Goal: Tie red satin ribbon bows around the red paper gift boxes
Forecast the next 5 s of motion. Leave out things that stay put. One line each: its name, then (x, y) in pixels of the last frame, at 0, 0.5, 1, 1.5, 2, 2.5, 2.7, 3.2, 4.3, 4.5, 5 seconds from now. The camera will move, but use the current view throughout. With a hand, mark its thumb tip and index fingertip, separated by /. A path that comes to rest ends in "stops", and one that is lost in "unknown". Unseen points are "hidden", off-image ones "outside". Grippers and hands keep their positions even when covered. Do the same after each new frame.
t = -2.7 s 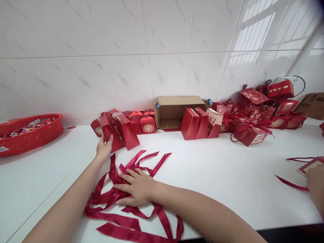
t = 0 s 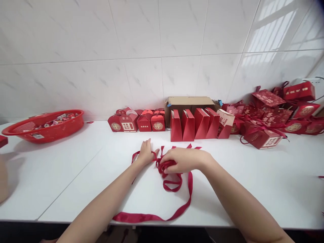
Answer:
bunch of red satin ribbons: (167, 169) (171, 165) (179, 148) (175, 147) (171, 153) (165, 156) (165, 154) (179, 151) (184, 152) stops
red gift box with gold emblem and cord handle: (158, 123) (158, 123) (158, 123) (158, 123) (158, 123) (158, 123) (156, 123) (153, 133) (120, 145) (120, 147) (121, 148)
red gift box with gold lettering: (144, 122) (144, 122) (144, 122) (144, 122) (144, 122) (144, 122) (142, 122) (137, 132) (97, 145) (98, 144) hidden
red gift box with round gold emblem: (158, 113) (158, 113) (158, 113) (158, 113) (158, 113) (158, 113) (157, 112) (158, 122) (130, 132) stops
left hand: (157, 149)/(150, 139) (157, 149)/(152, 138) (150, 149)/(150, 145) (158, 157)/(158, 156) (163, 157)/(169, 156) (161, 112)/(155, 106) (163, 110)/(159, 111) (161, 121)/(157, 119) (129, 129)/(126, 125) (126, 122)/(124, 119) (131, 108)/(131, 107)
right hand: (167, 165)/(165, 167) (158, 197)/(150, 178) (195, 150)/(198, 141) outside (172, 158)/(169, 155) (172, 159)/(168, 158) (172, 157)/(168, 156) (185, 151)/(183, 151) (188, 148)/(187, 149) stops

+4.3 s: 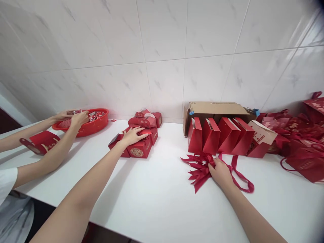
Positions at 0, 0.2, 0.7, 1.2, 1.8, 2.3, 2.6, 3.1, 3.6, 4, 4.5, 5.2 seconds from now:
red gift box with gold emblem and cord handle: (139, 147) (139, 148) (162, 163) stops
red gift box with gold lettering: (119, 146) (121, 146) hidden hidden hidden hidden hidden (130, 134) (134, 136) (136, 137) (140, 142) (143, 155)
red gift box with round gold emblem: hidden hidden hidden hidden (113, 142) (113, 142) (113, 142) (115, 145) (117, 146) (119, 148) (121, 151) (147, 139)
red gift box with round gold emblem: (149, 136) (149, 135) (166, 143) stops
red gift box with printed arched handle: (143, 123) (143, 123) (143, 123) (145, 123) (148, 123) (148, 123) (149, 123) (155, 126) (162, 129) (167, 129) stops
left hand: (148, 134)/(145, 129) (146, 127)/(144, 123) (150, 111)/(150, 109) unknown

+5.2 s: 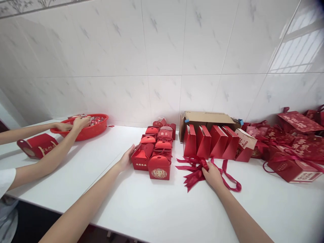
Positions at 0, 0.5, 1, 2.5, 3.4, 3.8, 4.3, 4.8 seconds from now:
bunch of red satin ribbons: (198, 169) (199, 166) (196, 164) (203, 171) (228, 190) (231, 197) (224, 199) (213, 191)
left hand: (136, 146)/(143, 146) (135, 131)/(143, 131) (140, 130)/(147, 132) (119, 183)/(118, 170) (129, 190)/(123, 185) stops
right hand: (205, 166)/(202, 166) (204, 166)/(201, 166) (204, 164)/(201, 163) (205, 164)/(203, 164) (213, 163)/(216, 157) (210, 162)/(209, 159) (205, 162)/(205, 165) (198, 168)/(199, 170)

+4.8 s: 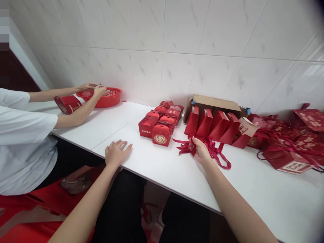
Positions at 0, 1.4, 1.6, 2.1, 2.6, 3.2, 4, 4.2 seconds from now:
bunch of red satin ribbons: (197, 147) (192, 150) (189, 136) stops
red gift box with gold emblem and cord handle: (162, 134) (165, 150) (164, 149) (164, 150) (166, 151) (166, 153) stops
single red satin ribbon: hidden hidden hidden hidden (194, 131) (186, 142) stops
left hand: (131, 145)/(127, 144) (159, 145)/(159, 145) (161, 149)/(161, 140) (160, 135)/(164, 139) (161, 132)/(169, 136) (163, 136)/(172, 137) (163, 138)/(171, 139) (163, 138)/(171, 139)
right hand: (191, 138)/(192, 141) (185, 141)/(186, 145) (185, 140)/(186, 145) (179, 153)/(177, 152) (195, 119)/(190, 118) (179, 133)/(179, 134) stops

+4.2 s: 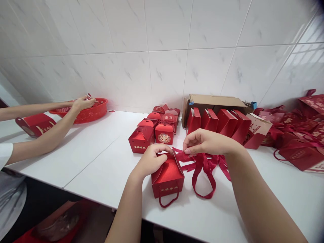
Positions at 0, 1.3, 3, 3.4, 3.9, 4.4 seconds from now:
red gift box with gold emblem and cord handle: (168, 175) (169, 177) (166, 175) (166, 177) (173, 181) (177, 182)
single red satin ribbon: (198, 163) (197, 165) (226, 168) (174, 193) (184, 196) (192, 196)
left hand: (164, 158)/(175, 158) (174, 159)/(176, 162) (150, 153)/(152, 149) (148, 155)/(153, 150) (153, 161)/(158, 153) (157, 166)/(164, 160)
right hand: (187, 154)/(186, 155) (185, 156)/(185, 159) (230, 113)/(225, 114) (163, 150)/(165, 156) (161, 157)/(164, 163) (164, 165)/(158, 169)

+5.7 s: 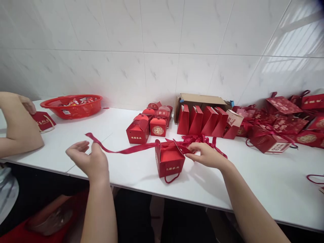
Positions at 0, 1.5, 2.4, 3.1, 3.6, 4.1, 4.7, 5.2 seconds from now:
red gift box with gold emblem and cord handle: (170, 159) (173, 187) (170, 180) stops
single red satin ribbon: (134, 149) (169, 169) (166, 156) (168, 157) (164, 157) (162, 160) (170, 162) (170, 164)
left hand: (138, 145)/(136, 151) (156, 173)/(154, 185) (146, 166)/(143, 155) (126, 145)/(129, 142) (146, 108)/(147, 104) (150, 102)/(149, 97) (158, 99)/(158, 97) (169, 103)/(166, 103)
right hand: (187, 154)/(188, 157) (190, 167)/(196, 172) (193, 157)/(187, 170) (212, 138)/(206, 136) (191, 117)/(183, 117) (195, 114)/(188, 114) (200, 106)/(190, 105) (189, 108)/(185, 106)

